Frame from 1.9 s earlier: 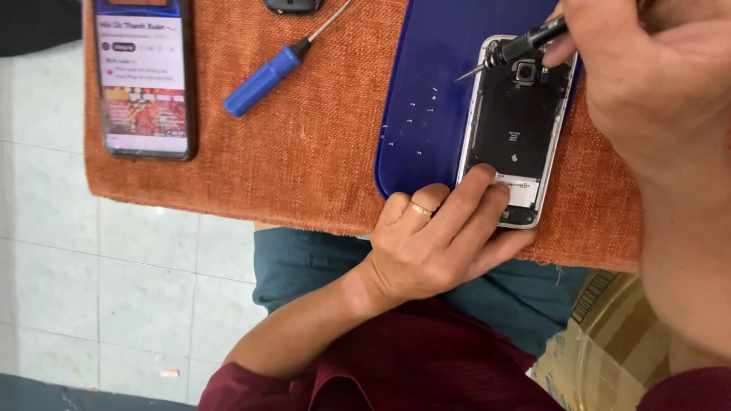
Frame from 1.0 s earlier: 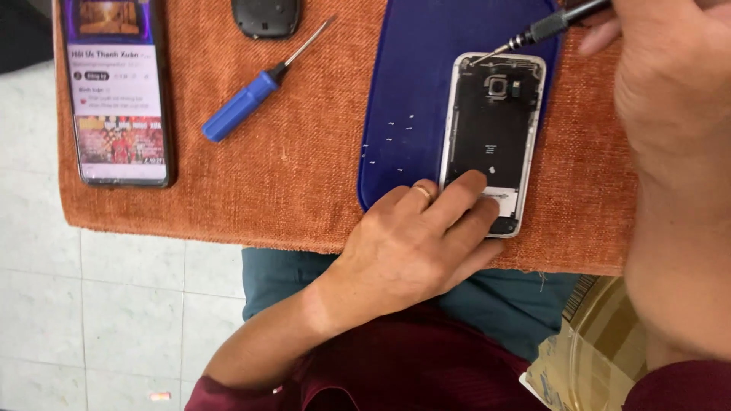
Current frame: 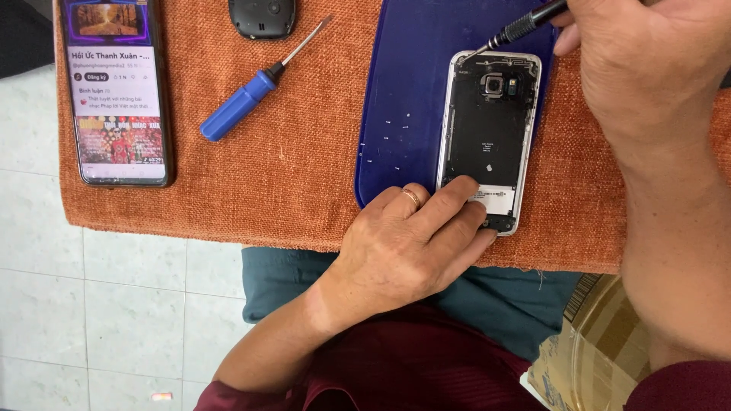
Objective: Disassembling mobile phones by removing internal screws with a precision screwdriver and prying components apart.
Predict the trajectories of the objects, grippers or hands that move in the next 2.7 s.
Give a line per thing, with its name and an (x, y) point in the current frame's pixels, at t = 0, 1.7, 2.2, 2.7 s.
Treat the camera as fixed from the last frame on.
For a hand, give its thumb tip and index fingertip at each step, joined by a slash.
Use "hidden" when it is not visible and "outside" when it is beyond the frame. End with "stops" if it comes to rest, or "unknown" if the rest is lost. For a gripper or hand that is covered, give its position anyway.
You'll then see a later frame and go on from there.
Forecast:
black precision screwdriver: (524, 24) (503, 22) stops
left hand: (495, 224)/(472, 211) (449, 66)/(476, 75) (449, 57)/(441, 76) (450, 60)/(457, 74)
right hand: outside/(569, 34) (560, 9)/(536, 49) unknown

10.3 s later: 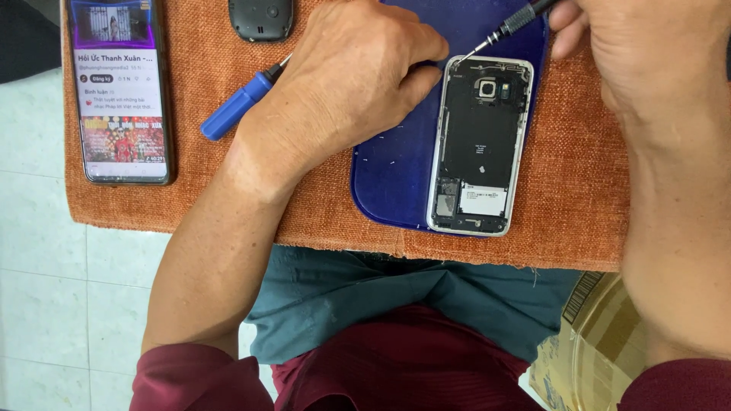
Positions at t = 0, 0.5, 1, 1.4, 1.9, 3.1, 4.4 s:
left hand: (429, 67)/(418, 73) (434, 66)/(412, 75) (434, 61)/(405, 79) (435, 61)/(405, 78) (433, 66)/(424, 68) (439, 65)/(440, 75) (439, 64)/(443, 70)
right hand: outside outside/(562, 5) outside outside outside outside/(555, 4) outside/(559, 9)

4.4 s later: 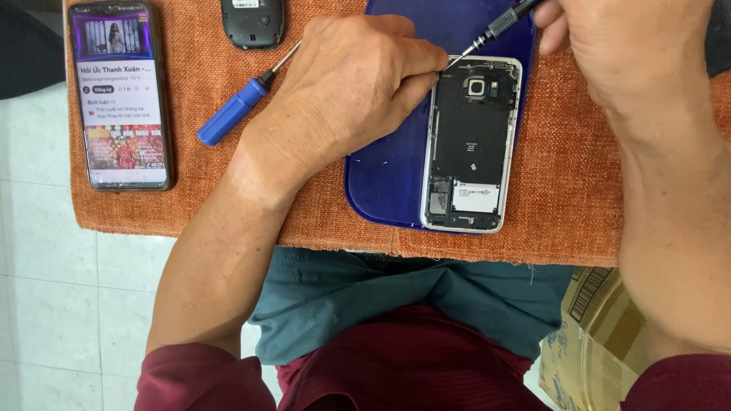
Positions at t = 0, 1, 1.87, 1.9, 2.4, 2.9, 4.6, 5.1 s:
black precision screwdriver: (505, 21) (498, 22) (489, 25) (489, 25) (485, 22) (488, 21) (506, 19) (503, 18)
left hand: (426, 64)/(432, 70) (429, 65)/(412, 77) (426, 67)/(417, 77) (424, 67)/(418, 77) (433, 82)/(435, 74) (408, 43)/(372, 77) (399, 36)/(370, 64) (399, 37)/(368, 65)
right hand: outside/(547, 6) outside/(545, 28) outside/(536, 19) outside/(537, 15) outside/(532, 32) outside/(535, 35) outside outside

